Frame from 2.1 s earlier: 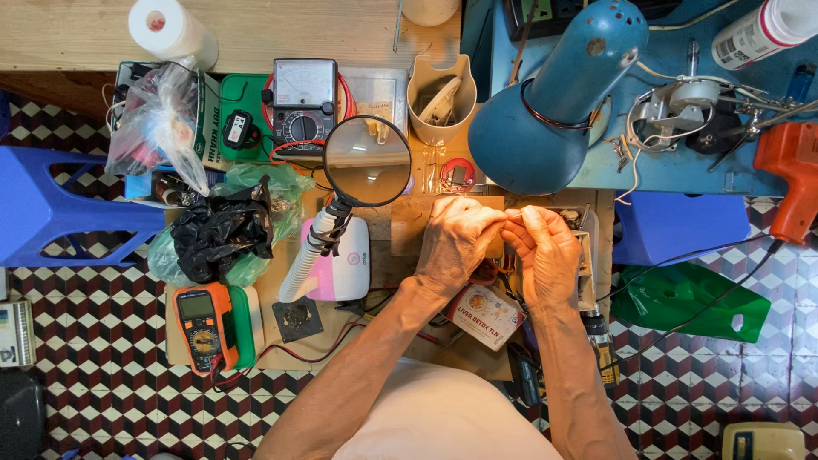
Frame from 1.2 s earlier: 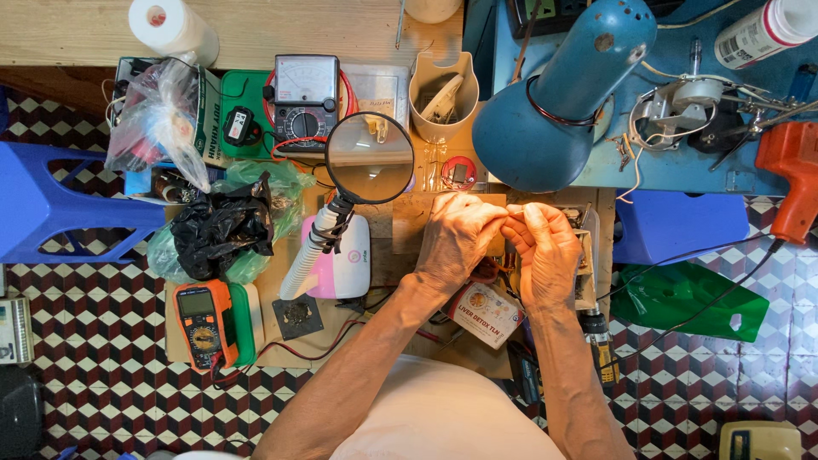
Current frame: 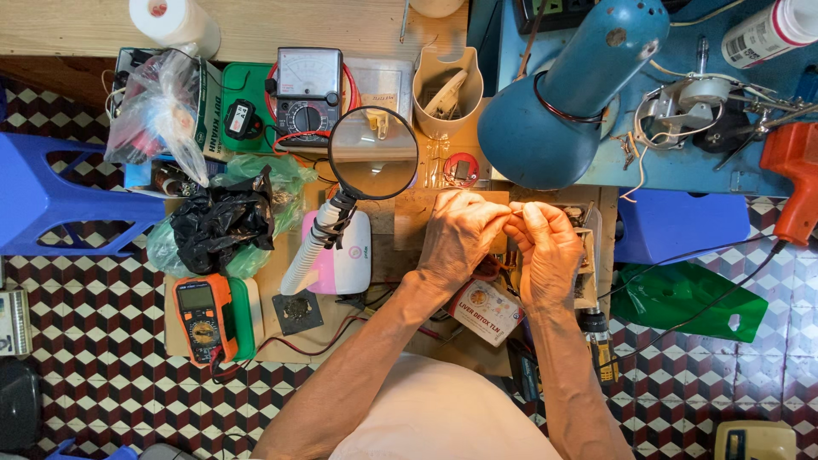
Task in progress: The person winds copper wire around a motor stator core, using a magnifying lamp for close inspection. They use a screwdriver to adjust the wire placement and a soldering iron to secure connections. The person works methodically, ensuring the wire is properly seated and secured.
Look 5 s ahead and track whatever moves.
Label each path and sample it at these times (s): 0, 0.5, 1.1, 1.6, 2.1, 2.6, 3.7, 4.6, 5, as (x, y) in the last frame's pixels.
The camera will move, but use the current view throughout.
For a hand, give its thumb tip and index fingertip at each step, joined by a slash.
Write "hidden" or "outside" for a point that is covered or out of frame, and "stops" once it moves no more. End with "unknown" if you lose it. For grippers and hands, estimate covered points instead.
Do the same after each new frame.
copper-wound motor stator: hidden hidden (489, 241) (489, 243) (475, 234) (474, 235) (460, 231) (454, 230) (455, 226)
left hand: (504, 219)/(505, 211) (489, 222)/(488, 203) (486, 223)/(486, 214) (491, 221)/(489, 211) (465, 224)/(466, 209) (468, 220)/(467, 209) (479, 250)/(432, 215) (450, 255)/(464, 195) (448, 254)/(445, 243)
right hand: (532, 210)/(530, 204) (526, 210)/(520, 203) (508, 214)/(502, 209) (506, 216)/(500, 210) (513, 213)/(501, 209) (513, 211)/(502, 208) (507, 234)/(504, 221) (520, 247)/(503, 244) (475, 253)/(483, 245)

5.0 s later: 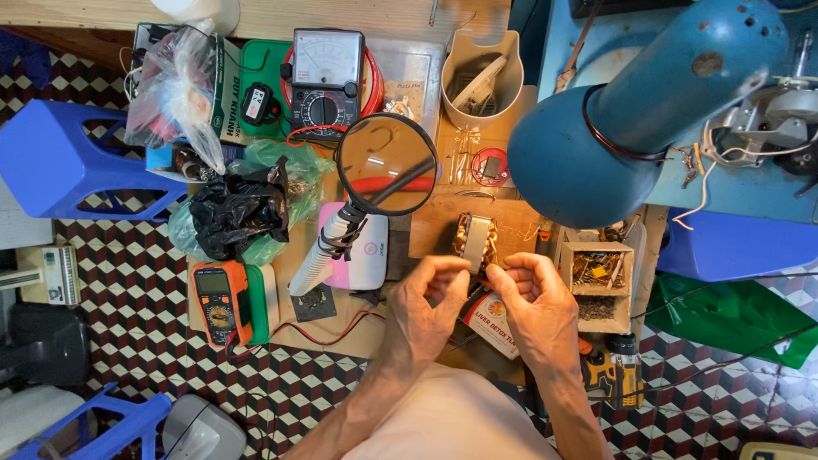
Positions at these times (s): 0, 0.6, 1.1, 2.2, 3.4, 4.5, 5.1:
copper-wound motor stator: (476, 241) (476, 241) (476, 241) (475, 247) (473, 237) (488, 243) (492, 247)
left hand: (464, 276)/(462, 263) (490, 266)/(502, 266) (494, 260)/(506, 276) (478, 278)/(489, 209) (485, 249)/(471, 206) (488, 233)/(483, 221) (489, 232)/(485, 223)
right hand: (494, 274)/(505, 265) (516, 266)/(519, 261) (509, 273)/(515, 267) (510, 300)/(529, 268) (504, 234)/(506, 230) (509, 228)/(511, 223) (509, 229)/(509, 224)

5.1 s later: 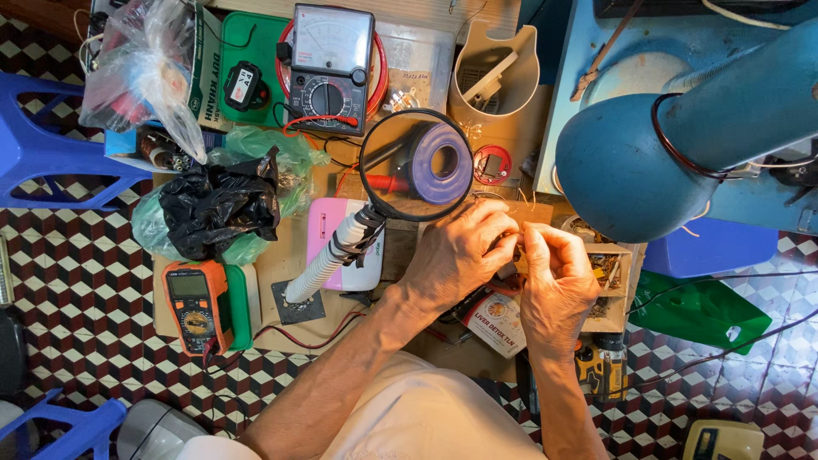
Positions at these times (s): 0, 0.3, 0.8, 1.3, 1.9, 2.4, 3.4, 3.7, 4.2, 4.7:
copper-wound motor stator: (514, 253) (514, 255) (514, 255) (514, 258) (493, 248) (493, 253) (494, 255) (486, 249) stops
left hand: (513, 238)/(509, 229) (513, 238)/(509, 228) (510, 239)/(507, 229) (509, 237)/(504, 230) (508, 292)/(482, 208) (505, 276)/(489, 221) (507, 277)/(494, 231) (508, 274)/(470, 218) (504, 276)/(452, 220) (469, 237)/(466, 218)
right hand: (532, 235)/(530, 230) (532, 233)/(531, 228) (533, 233)/(531, 226) (537, 232)/(535, 227) (523, 241)/(528, 228) (519, 258)/(519, 242) (515, 265)/(523, 253) (516, 268)/(540, 245) (508, 274)/(516, 266) (501, 264)/(510, 260)

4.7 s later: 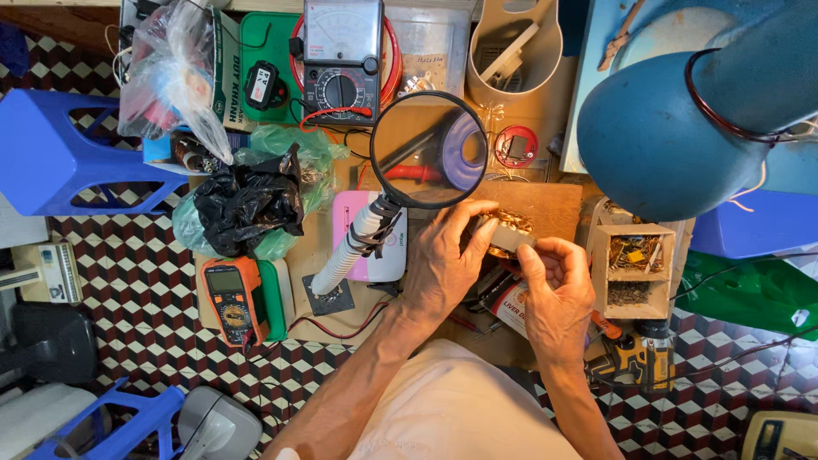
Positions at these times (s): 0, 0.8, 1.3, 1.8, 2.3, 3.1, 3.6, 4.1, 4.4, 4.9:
left hand: (491, 223)/(486, 204) (495, 226)/(500, 214) (492, 228)/(503, 218) (487, 231)/(504, 217) (489, 230)/(504, 217) (473, 228)/(472, 212) stops
right hand: (526, 250)/(536, 245) (522, 248)/(536, 240) (523, 250)/(536, 243) (536, 251)/(547, 246) (514, 223)/(521, 215) stops

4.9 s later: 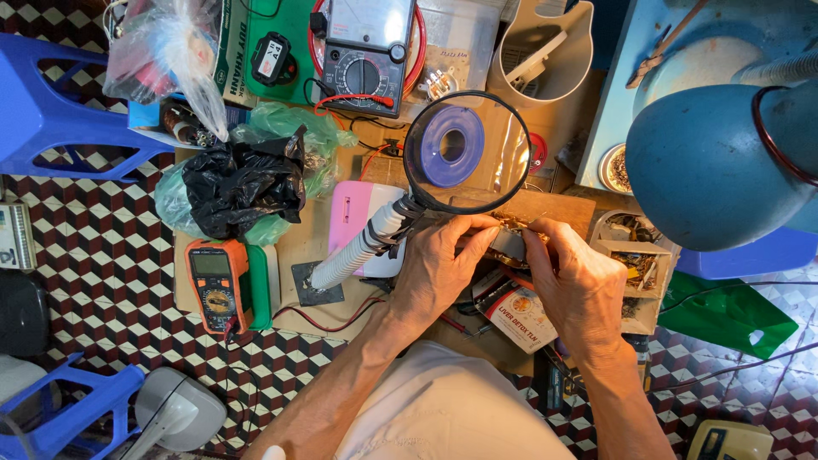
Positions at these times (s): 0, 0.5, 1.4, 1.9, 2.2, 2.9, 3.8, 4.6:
left hand: (491, 233)/(489, 221) (492, 233)/(489, 221) (514, 230)/(510, 218) (515, 230)/(510, 220) (514, 232)/(507, 220) (513, 229)/(511, 216) (497, 226)/(487, 215) (472, 229)/(467, 217)
right hand: (527, 236)/(538, 228) (527, 235)/(537, 229) (525, 235)/(536, 230) (526, 235)/(535, 232) (527, 243)/(533, 235) (523, 260)/(526, 237) stops

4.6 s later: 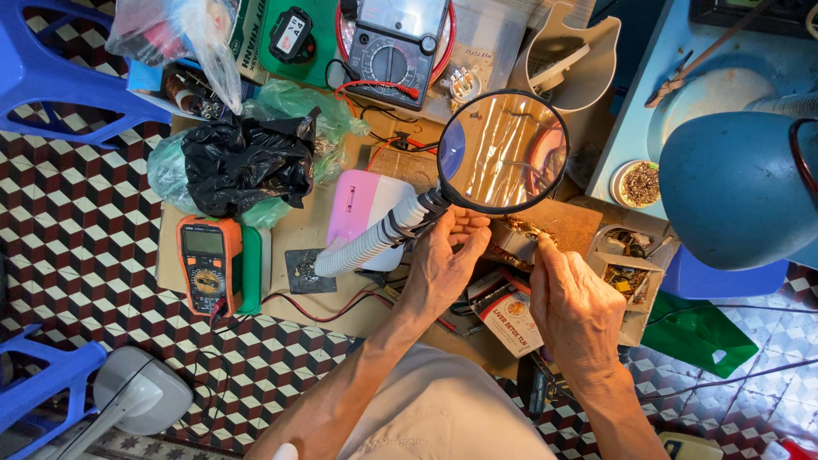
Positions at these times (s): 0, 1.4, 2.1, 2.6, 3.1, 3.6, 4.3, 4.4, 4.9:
left hand: (484, 229)/(479, 217) (450, 260)/(449, 272) (528, 301)/(510, 287) (570, 322)/(550, 308) outside outside outside outside outside
right hand: (540, 263)/(545, 238) (690, 366)/(693, 352) outside/(797, 297) outside (610, 277)/(601, 256) (548, 274)/(539, 265) (520, 252)/(516, 247) (518, 246)/(513, 243) (525, 258)/(520, 252)

